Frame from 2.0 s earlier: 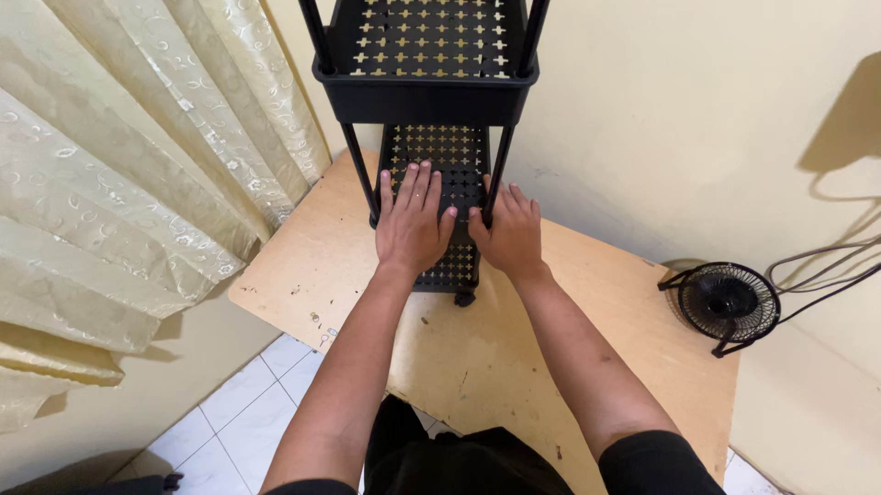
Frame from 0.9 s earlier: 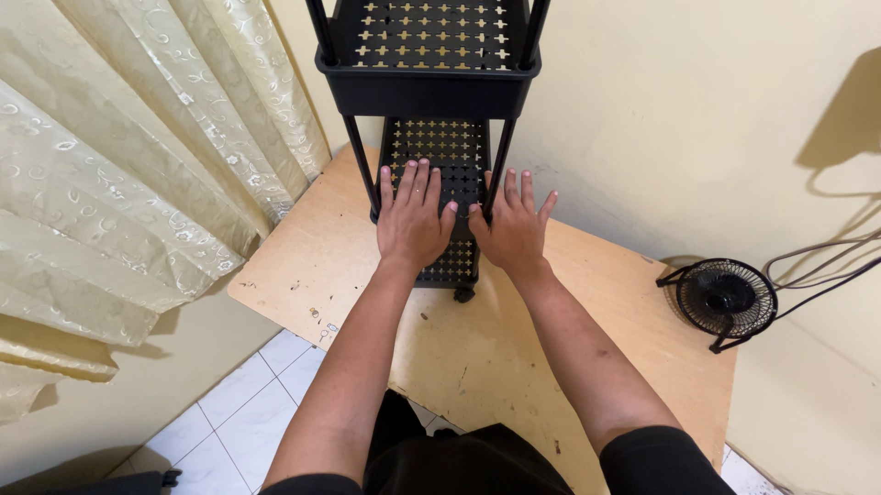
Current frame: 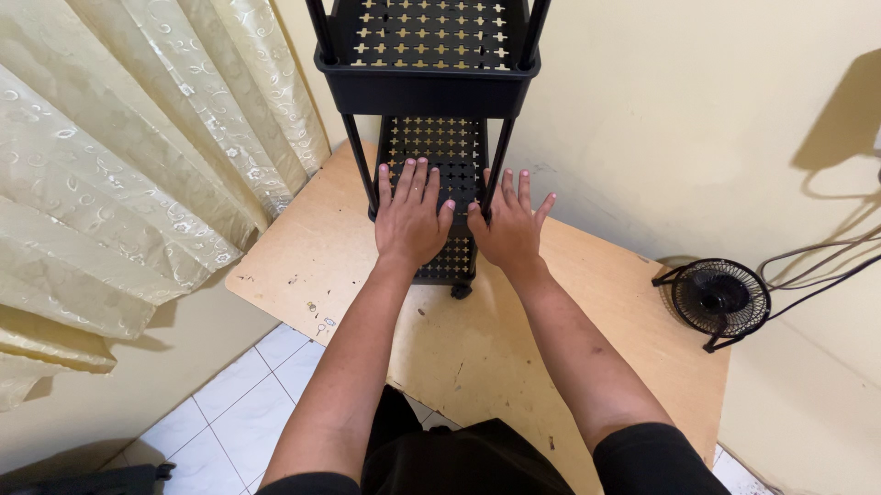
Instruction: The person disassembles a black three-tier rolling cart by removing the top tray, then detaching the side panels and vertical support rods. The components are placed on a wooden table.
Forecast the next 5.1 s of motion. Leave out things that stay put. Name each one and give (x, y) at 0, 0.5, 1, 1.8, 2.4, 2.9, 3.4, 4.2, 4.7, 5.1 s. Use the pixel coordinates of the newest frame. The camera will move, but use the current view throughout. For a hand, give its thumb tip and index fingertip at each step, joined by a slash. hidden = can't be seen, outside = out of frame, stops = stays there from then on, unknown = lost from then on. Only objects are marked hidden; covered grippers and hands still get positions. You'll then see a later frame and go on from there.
black tiered rolling cart: (429, 120) (430, 119) (431, 117) (411, 121) (416, 115) (422, 113) (428, 107) (420, 102) (421, 97) (419, 92)
left hand: (449, 201)/(431, 168) (448, 201)/(430, 168) (446, 198)/(432, 170) (397, 219)/(409, 188) (397, 216)/(407, 194) (379, 197)/(389, 181) (371, 188)/(388, 172) (417, 259)/(424, 252) (425, 233)/(413, 189) (367, 209)/(343, 186)
right hand: (474, 205)/(493, 170) (474, 204)/(491, 168) (474, 203)/(490, 170) (475, 229)/(469, 192) (467, 214)/(472, 185) (453, 213)/(463, 187) (441, 215)/(455, 195) (476, 195)/(486, 166) (482, 191)/(487, 166) (499, 173)/(539, 143)

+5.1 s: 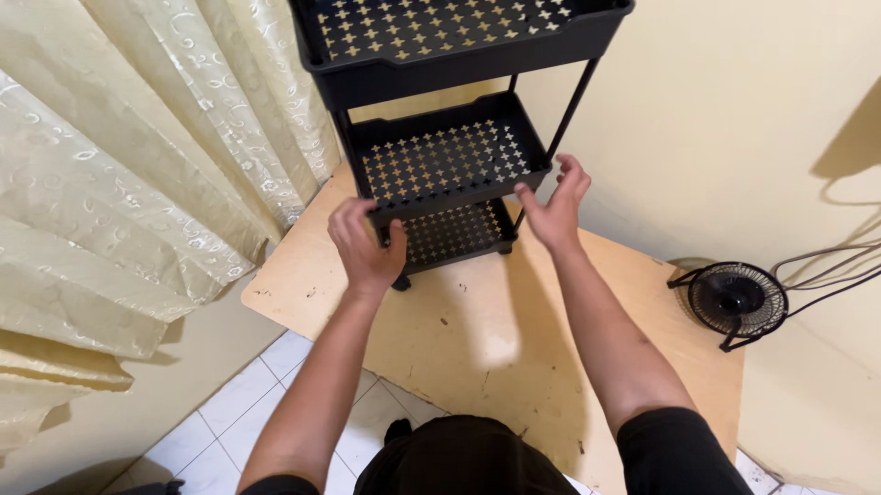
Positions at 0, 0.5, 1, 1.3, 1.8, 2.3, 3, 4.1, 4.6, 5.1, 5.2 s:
black tiered rolling cart: (446, 104) (452, 107) (449, 105) (443, 104) (442, 107) (441, 103) (428, 99) (447, 111) (446, 107) (454, 112) (457, 110)
left hand: (390, 222)/(368, 200) (387, 203)/(339, 173) (375, 192)/(348, 176) (368, 179)/(342, 166) (445, 211)/(389, 193) (434, 198)/(383, 175) (457, 211)/(400, 191) (426, 214)/(402, 187) (426, 219)/(412, 205) (425, 218)/(425, 205) (426, 219)/(425, 206)
right hand: (520, 184)/(561, 154) (534, 191)/(554, 171) (526, 197)/(542, 175) (516, 201)/(542, 180) (537, 199)/(541, 181) (506, 212)/(518, 200) (510, 183)/(534, 144) (489, 217)/(543, 189) (521, 189)/(568, 156) (534, 103)/(577, 22) (536, 110)/(577, 35)

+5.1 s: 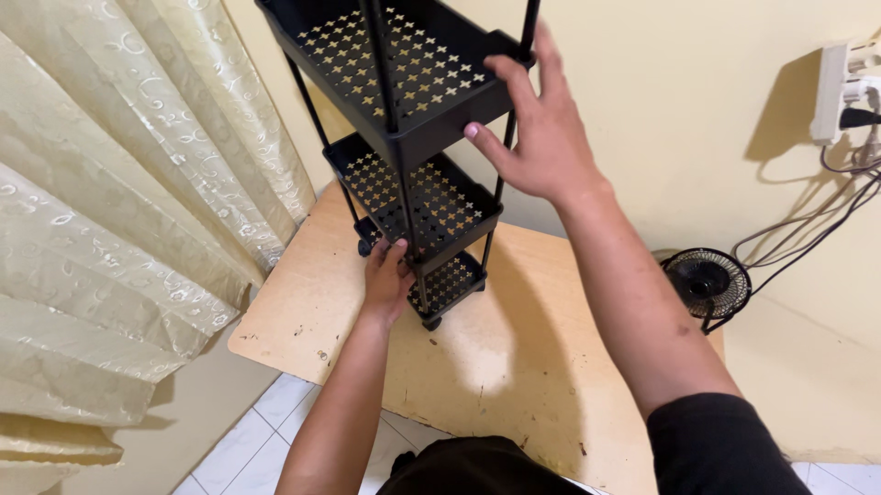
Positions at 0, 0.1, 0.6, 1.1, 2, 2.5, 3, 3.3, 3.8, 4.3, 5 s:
black tiered rolling cart: (409, 143) (411, 141) (415, 148) (417, 184) (393, 275) (397, 292) (380, 298) (376, 295) (367, 295) (370, 297) (372, 304)
left hand: (400, 242)/(400, 231) (401, 243)/(399, 232) (387, 253)/(378, 238) (366, 269)/(341, 261) (346, 329)/(314, 311) (349, 341)/(316, 320) (326, 347)/(290, 322) (324, 349)/(294, 332) (344, 329)/(317, 306) (510, 349)/(494, 345) (493, 346)/(491, 334)
right hand: (472, 126)/(492, 55) (475, 131)/(496, 65) (512, 130)/(539, 76) (516, 216)/(539, 186) (476, 339)/(484, 322) (502, 361)/(501, 343) (612, 333)/(611, 329) (557, 308)/(582, 284) (554, 311)/(569, 281) (565, 315)/(567, 284) (548, 324)/(574, 284)

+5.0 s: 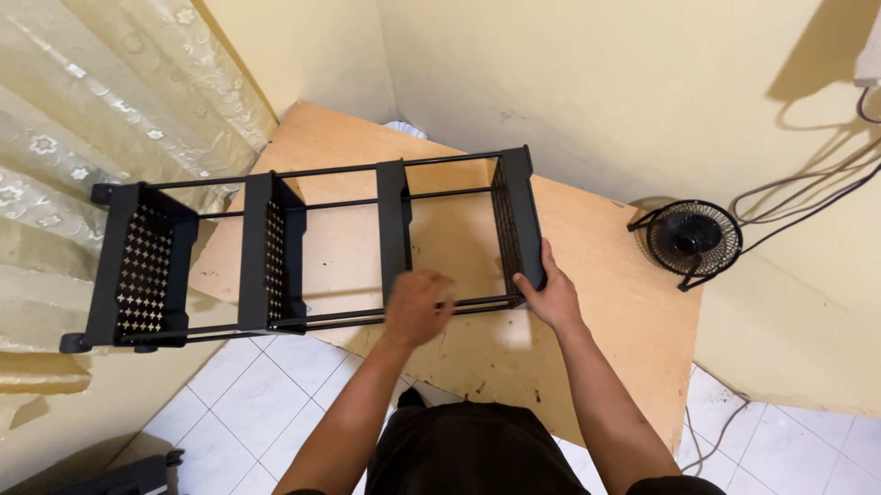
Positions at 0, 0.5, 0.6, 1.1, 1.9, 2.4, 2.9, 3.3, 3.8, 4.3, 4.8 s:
black tiered rolling cart: (333, 247) (332, 246) (330, 253) (306, 259) (303, 252) stops
left hand: (452, 297)/(450, 285) (276, 288)/(237, 285) (274, 299)/(239, 295) (254, 313)/(219, 304) (359, 275)/(348, 255) (457, 295)/(458, 275) (483, 282)/(472, 274) (486, 278)/(472, 274) stops
right hand: (516, 277)/(548, 236) (516, 275)/(545, 231) (515, 275)/(542, 231) (488, 255)/(511, 211) (491, 248)/(511, 212) (506, 242)/(506, 207) (491, 231)/(487, 201) stops

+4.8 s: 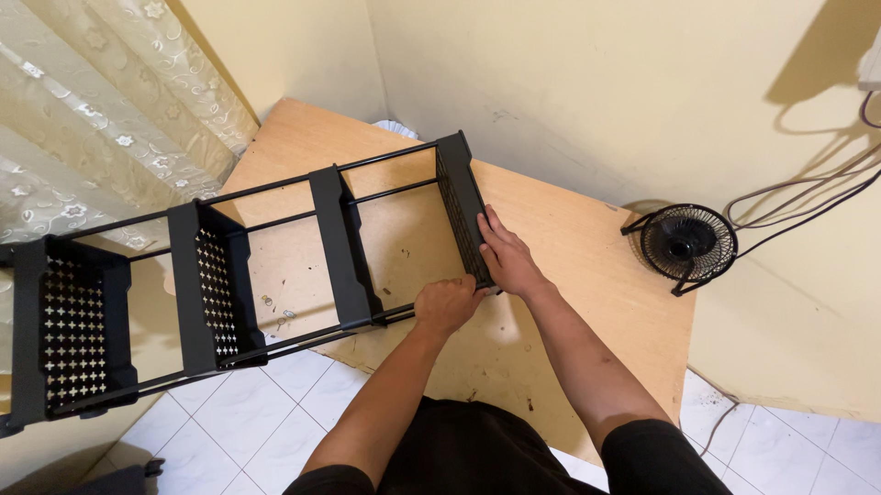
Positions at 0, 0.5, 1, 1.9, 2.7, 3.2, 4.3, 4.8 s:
left hand: (485, 294)/(465, 292) (486, 294)/(464, 294) (486, 296)/(466, 296) (486, 298)/(466, 295) (486, 300)/(466, 299) (487, 301)/(465, 302) (487, 308)/(465, 294) (372, 278)/(335, 241)

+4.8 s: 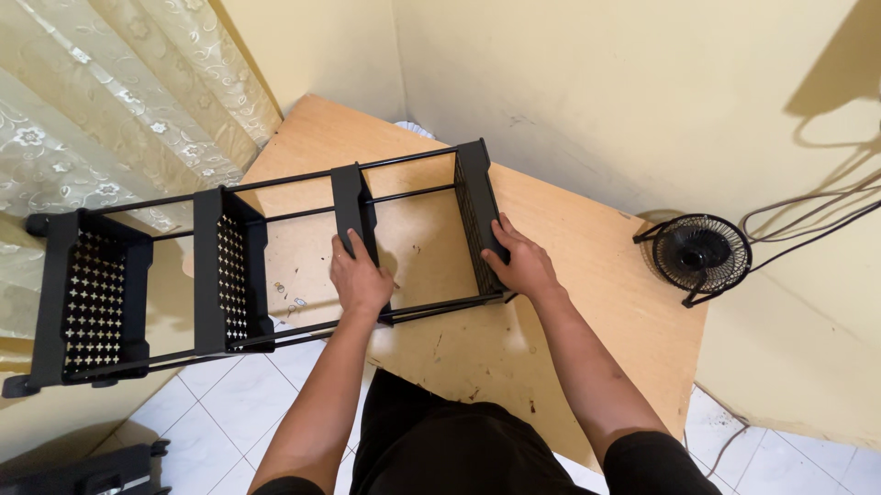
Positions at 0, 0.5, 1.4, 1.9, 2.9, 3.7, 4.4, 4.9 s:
black tiered rolling cart: (292, 258) (303, 273) (306, 297) (305, 316) (302, 315) stops
left hand: (381, 269)/(347, 231) (380, 296)/(357, 252) (386, 300)/(364, 276) (390, 305)/(359, 285) (445, 212)/(420, 200) (469, 200)/(446, 203) (475, 196)/(444, 210) (477, 197)/(443, 214)
right hand: (487, 255)/(495, 223) (483, 253)/(504, 201) (490, 265)/(504, 211) (488, 261)/(498, 210) (483, 223)/(492, 188) (483, 224)/(493, 189) (487, 224)/(498, 187) (487, 224)/(500, 190)

